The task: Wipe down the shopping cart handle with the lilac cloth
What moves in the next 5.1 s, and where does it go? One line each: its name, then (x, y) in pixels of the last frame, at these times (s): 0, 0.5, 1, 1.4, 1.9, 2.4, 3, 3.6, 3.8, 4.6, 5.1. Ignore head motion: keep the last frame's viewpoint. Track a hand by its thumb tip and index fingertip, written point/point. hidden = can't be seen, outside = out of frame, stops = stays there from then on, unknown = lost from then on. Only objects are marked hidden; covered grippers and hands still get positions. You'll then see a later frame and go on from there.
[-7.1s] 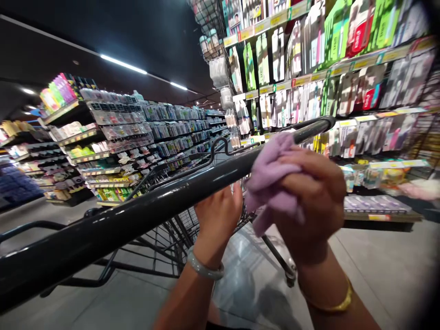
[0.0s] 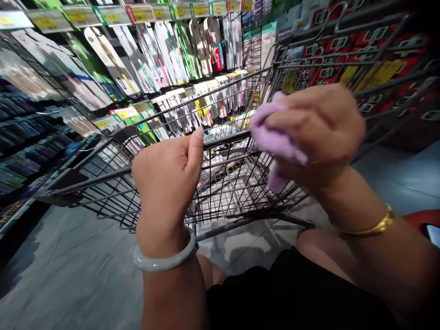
lilac cloth: (274, 138) (257, 139) (272, 128) (293, 127) (282, 129) (244, 161) (239, 180) (236, 209) (248, 196) (269, 179) (305, 162)
dark wire shopping cart: (206, 160) (205, 162) (208, 157) (212, 159) (209, 161) (210, 165) (217, 166) (220, 163) (220, 163) (227, 163) (240, 158)
left hand: (202, 131)/(195, 166) (197, 137)/(198, 166) (197, 137)/(196, 165) (197, 132)/(196, 166) (198, 131)/(199, 165) (203, 132)/(200, 163) (198, 133)/(198, 158) (198, 131)/(197, 159) (198, 130)/(196, 160) (218, 130)/(221, 131) (249, 136)/(236, 132)
right hand: (264, 132)/(257, 119) (247, 129)/(241, 116) (258, 132)/(255, 121) (278, 130)/(278, 120) (268, 140)/(268, 135) (236, 178)/(232, 171) (223, 199)/(222, 199) (233, 224)/(232, 222) (240, 205)/(236, 201) (258, 189)/(258, 182) (289, 167)/(293, 163)

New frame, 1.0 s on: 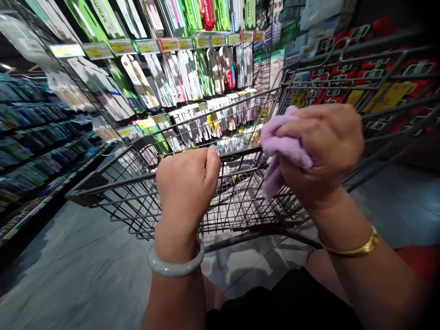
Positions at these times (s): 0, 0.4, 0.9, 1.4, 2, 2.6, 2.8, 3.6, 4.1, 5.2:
lilac cloth: (282, 147) (302, 146) (291, 148) (255, 176) (248, 193) (243, 222) (256, 210) (278, 194) (315, 180) (350, 139)
dark wire shopping cart: (220, 170) (224, 172) (221, 174) (222, 177) (228, 178) (231, 175) (231, 175) (237, 176) (250, 172) (239, 172)
left hand: (212, 151)/(208, 176) (212, 147)/(208, 177) (214, 146)/(211, 177) (218, 147)/(212, 175) (213, 147)/(211, 170) (214, 146)/(210, 171) (214, 145)/(208, 171) (231, 146)/(233, 146) (260, 152)/(247, 148) (254, 147)/(240, 161)
right hand: (268, 149)/(266, 140) (287, 148)/(287, 140) (277, 157)/(277, 152) (246, 191)/(242, 184) (232, 211)/(230, 210) (239, 238)/(239, 235) (248, 219)/(244, 214) (267, 203)/(267, 196) (298, 184)/(302, 179) (341, 123)/(336, 123)

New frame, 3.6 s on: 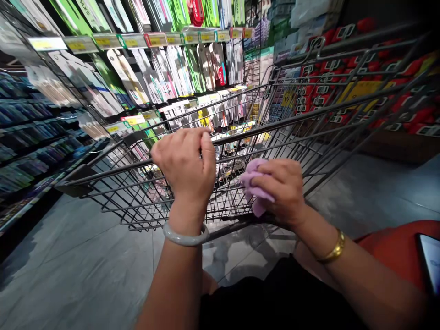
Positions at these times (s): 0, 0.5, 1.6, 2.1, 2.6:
lilac cloth: (256, 182) (287, 167) (309, 128) (279, 135) hidden
dark wire shopping cart: (217, 165) (229, 162) (218, 161) (200, 160) (187, 160)
left hand: (209, 137)/(213, 138) (236, 142)/(227, 139) (229, 137)/(220, 152) (225, 139)/(218, 155) (221, 142)/(216, 159)
right hand: (246, 191)/(246, 184) (273, 172)/(276, 167) (301, 114)/(297, 114) (244, 151)/(246, 146) unknown

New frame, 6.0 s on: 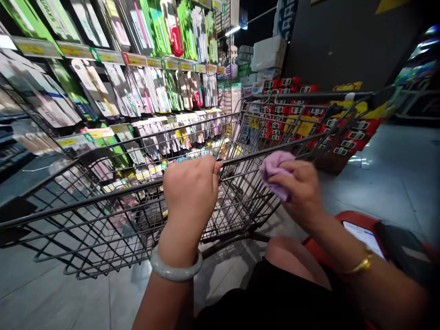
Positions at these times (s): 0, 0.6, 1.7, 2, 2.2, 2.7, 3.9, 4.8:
lilac cloth: (276, 171) (228, 173) (213, 191) (210, 181) (209, 190) (216, 198) (215, 175) (202, 188)
dark wire shopping cart: (196, 188) (217, 186) (202, 182) (200, 180) (201, 178) (203, 180) (202, 180) (195, 182)
left hand: (222, 165)/(211, 177) (215, 166)/(209, 179) (197, 160)/(188, 180) (198, 160)/(188, 179) (199, 160)/(190, 179) (199, 160)/(190, 176) (196, 163)/(188, 176) (183, 169)/(179, 175)
right hand: (274, 184)/(270, 182) (221, 186)/(213, 182) (202, 205)/(200, 207) (210, 197)/(206, 198) (210, 205)/(206, 208) (213, 209)/(211, 210) (210, 189)/(208, 185) (200, 203)/(197, 201)

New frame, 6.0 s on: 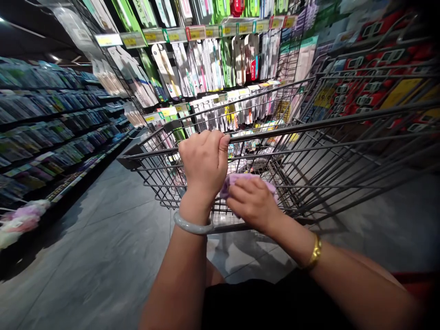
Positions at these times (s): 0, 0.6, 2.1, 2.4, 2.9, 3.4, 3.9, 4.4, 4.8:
lilac cloth: (242, 184) (245, 173) (278, 151) (258, 158) (260, 161) (259, 163) (263, 158) (273, 150) (293, 145)
left hand: (229, 136)/(224, 147) (229, 136)/(223, 148) (241, 140)/(225, 147) stops
right hand: (229, 196)/(230, 198) (246, 186)/(242, 184) (272, 164)/(271, 157) (254, 173)/(250, 168) (258, 173)/(255, 171) (256, 176)/(253, 174) (258, 175)/(257, 169) (268, 165)/(268, 156) (280, 157)/(284, 150)

